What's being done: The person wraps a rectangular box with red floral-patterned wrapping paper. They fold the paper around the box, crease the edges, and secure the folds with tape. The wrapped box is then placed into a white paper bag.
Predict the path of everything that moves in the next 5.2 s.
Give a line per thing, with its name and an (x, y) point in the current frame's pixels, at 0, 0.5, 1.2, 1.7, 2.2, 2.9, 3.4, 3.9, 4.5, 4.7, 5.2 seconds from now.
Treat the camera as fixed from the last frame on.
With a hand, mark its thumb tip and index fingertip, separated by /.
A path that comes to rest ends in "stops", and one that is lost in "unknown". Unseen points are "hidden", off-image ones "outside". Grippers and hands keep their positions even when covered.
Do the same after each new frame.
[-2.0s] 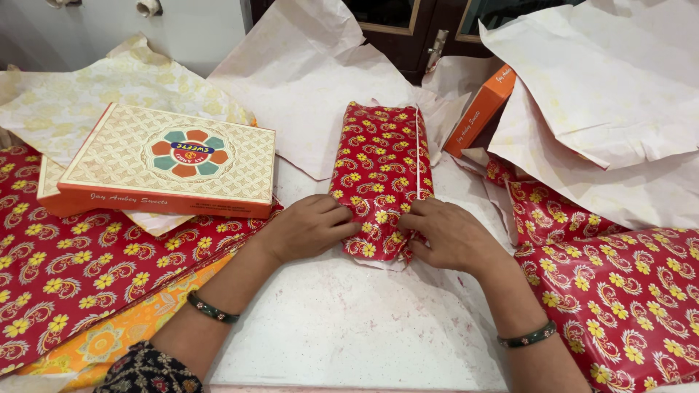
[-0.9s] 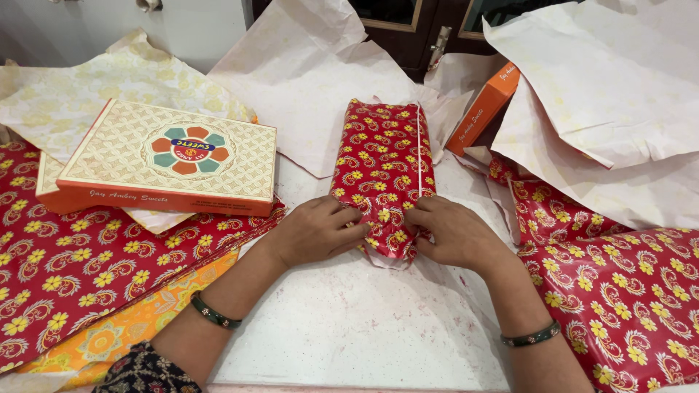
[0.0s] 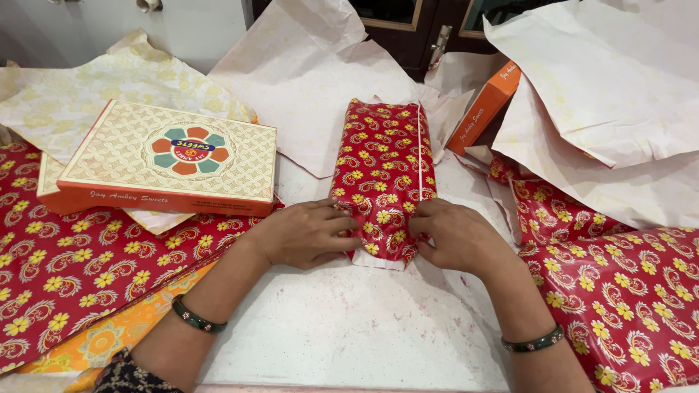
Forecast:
left hand: (344, 258)/(355, 241) (348, 234)/(346, 224) (366, 240)/(365, 214) (362, 220)/(367, 208) (367, 216)/(365, 208) (373, 204)/(367, 201) (386, 208)/(379, 201) (386, 210)/(377, 197) (368, 201)/(353, 198) (363, 200)/(355, 201) (362, 200)/(355, 200)
right hand: (422, 245)/(416, 235) (407, 266)/(412, 233) (412, 234)/(413, 226) (412, 239)/(418, 225) (417, 236)/(422, 210) (409, 228)/(420, 208) (416, 211)/(425, 204) (411, 209)/(422, 205) (412, 206)/(423, 205) (412, 205)/(424, 200) (414, 205)/(426, 197)

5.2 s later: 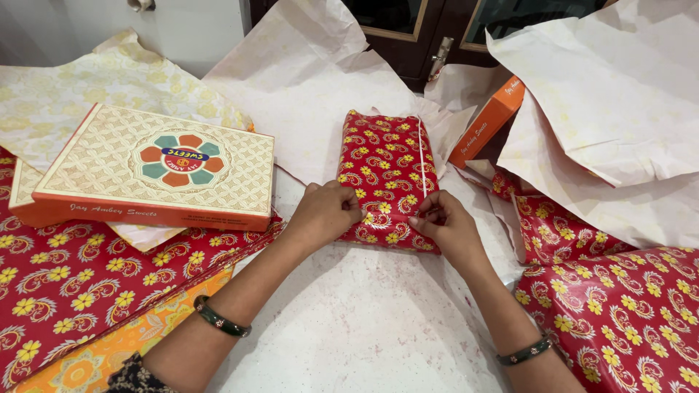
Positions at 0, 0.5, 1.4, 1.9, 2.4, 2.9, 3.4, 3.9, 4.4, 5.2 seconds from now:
left hand: (359, 215)/(352, 215) (358, 216)/(351, 214) (359, 215)/(353, 214) (359, 215)/(353, 213) (361, 214)/(353, 213) (387, 252)/(398, 229) (382, 242)/(396, 220) (380, 243)/(394, 221) (382, 253)/(382, 224) (372, 240)/(371, 223)
right hand: (411, 221)/(423, 213) (434, 211)/(428, 208) (417, 226)/(439, 196) (416, 228)/(428, 207) (418, 223)/(428, 208) (419, 224)/(428, 208) (415, 222)/(428, 206) (432, 207)/(439, 198) (440, 202)/(432, 209) (427, 205)/(415, 212)

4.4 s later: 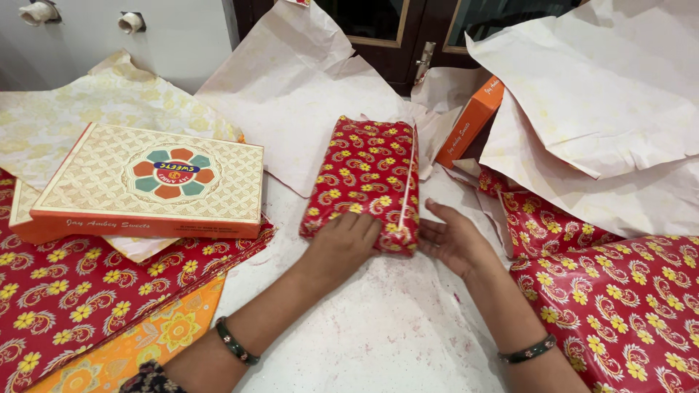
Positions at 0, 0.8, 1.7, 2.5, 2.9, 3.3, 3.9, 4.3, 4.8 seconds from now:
box wrapped in red floral paper: (365, 183) (364, 183) (410, 120) (395, 136) (416, 176) (414, 233) (392, 242) (390, 223) (384, 225)
left hand: (375, 255)/(374, 226) (364, 242)/(363, 225) (367, 209)/(305, 152) (290, 156)/(291, 161) (306, 164)/(301, 169) (316, 166)/(317, 163) (352, 158)/(353, 138) (392, 171)/(385, 144) (388, 176)/(381, 149)
right hand: (432, 203)/(424, 209) (419, 206)/(408, 213) (409, 204)/(409, 189) (386, 234)/(378, 216) (483, 180)/(447, 177) (548, 206)/(475, 198) (433, 203)/(429, 191) (429, 198)/(424, 191) (418, 204)/(419, 197)

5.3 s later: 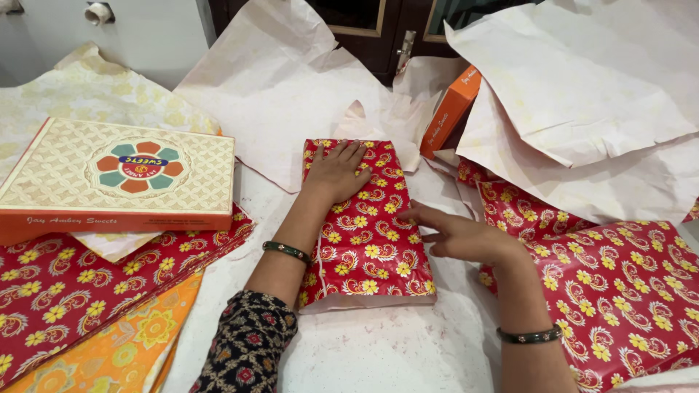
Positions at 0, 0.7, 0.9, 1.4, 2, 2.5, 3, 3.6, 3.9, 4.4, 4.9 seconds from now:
box wrapped in red floral paper: (363, 218) (351, 207) (350, 203) (349, 206) (351, 203) (354, 206) (349, 204) (354, 206) (357, 206) (350, 204) (350, 204)
left hand: (369, 173)/(362, 145) (353, 159)/(347, 136) stops
right hand: (431, 251)/(395, 212) (414, 254)/(388, 215) (411, 280)/(384, 207) (404, 279)/(397, 206) (412, 262)/(421, 237) (421, 274)/(425, 223) (414, 284)/(413, 255) (365, 337)/(361, 312) (358, 305)/(356, 288) (331, 281)/(343, 279) (326, 305)/(322, 292)

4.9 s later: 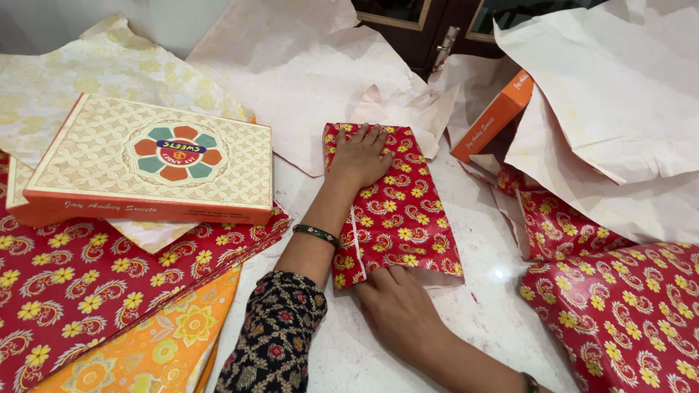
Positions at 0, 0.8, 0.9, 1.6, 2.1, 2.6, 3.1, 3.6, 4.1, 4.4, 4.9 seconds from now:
right hand: (363, 306)/(359, 292) (345, 353)/(345, 293) (349, 350)/(354, 292) (463, 239)/(451, 220) (453, 243)/(446, 222) (446, 247)/(438, 233) (446, 252)/(434, 230) (448, 255)/(435, 234) (436, 256)/(432, 241) (427, 258)/(427, 248) (448, 263)/(435, 243)

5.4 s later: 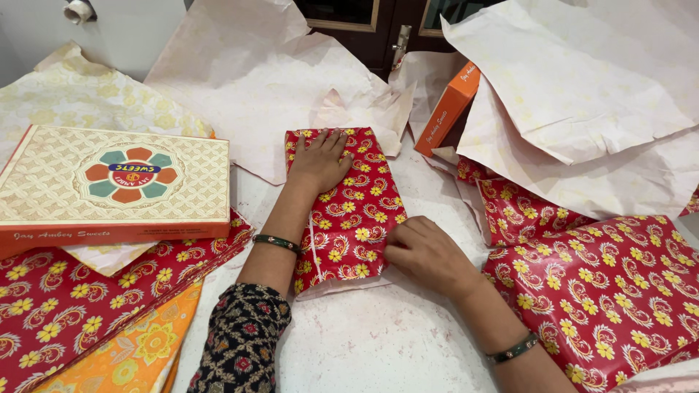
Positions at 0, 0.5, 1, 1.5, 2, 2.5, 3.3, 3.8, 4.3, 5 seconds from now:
left hand: (350, 156)/(343, 134) (350, 156)/(343, 133) (349, 156)/(343, 133) (349, 157)/(342, 134) (349, 156)/(342, 134) (350, 156)/(343, 134) (348, 157)/(342, 134) (349, 156)/(342, 134) (347, 158)/(341, 135) (338, 149)/(338, 126)
right hand: (390, 263)/(389, 254) (394, 269)/(388, 263) (412, 232)/(410, 209) (400, 248)/(396, 206) (414, 254)/(420, 233) (421, 292)/(400, 278) (433, 290)/(401, 270) (403, 245)/(403, 216) (388, 251)/(377, 227) (389, 252)/(378, 226)

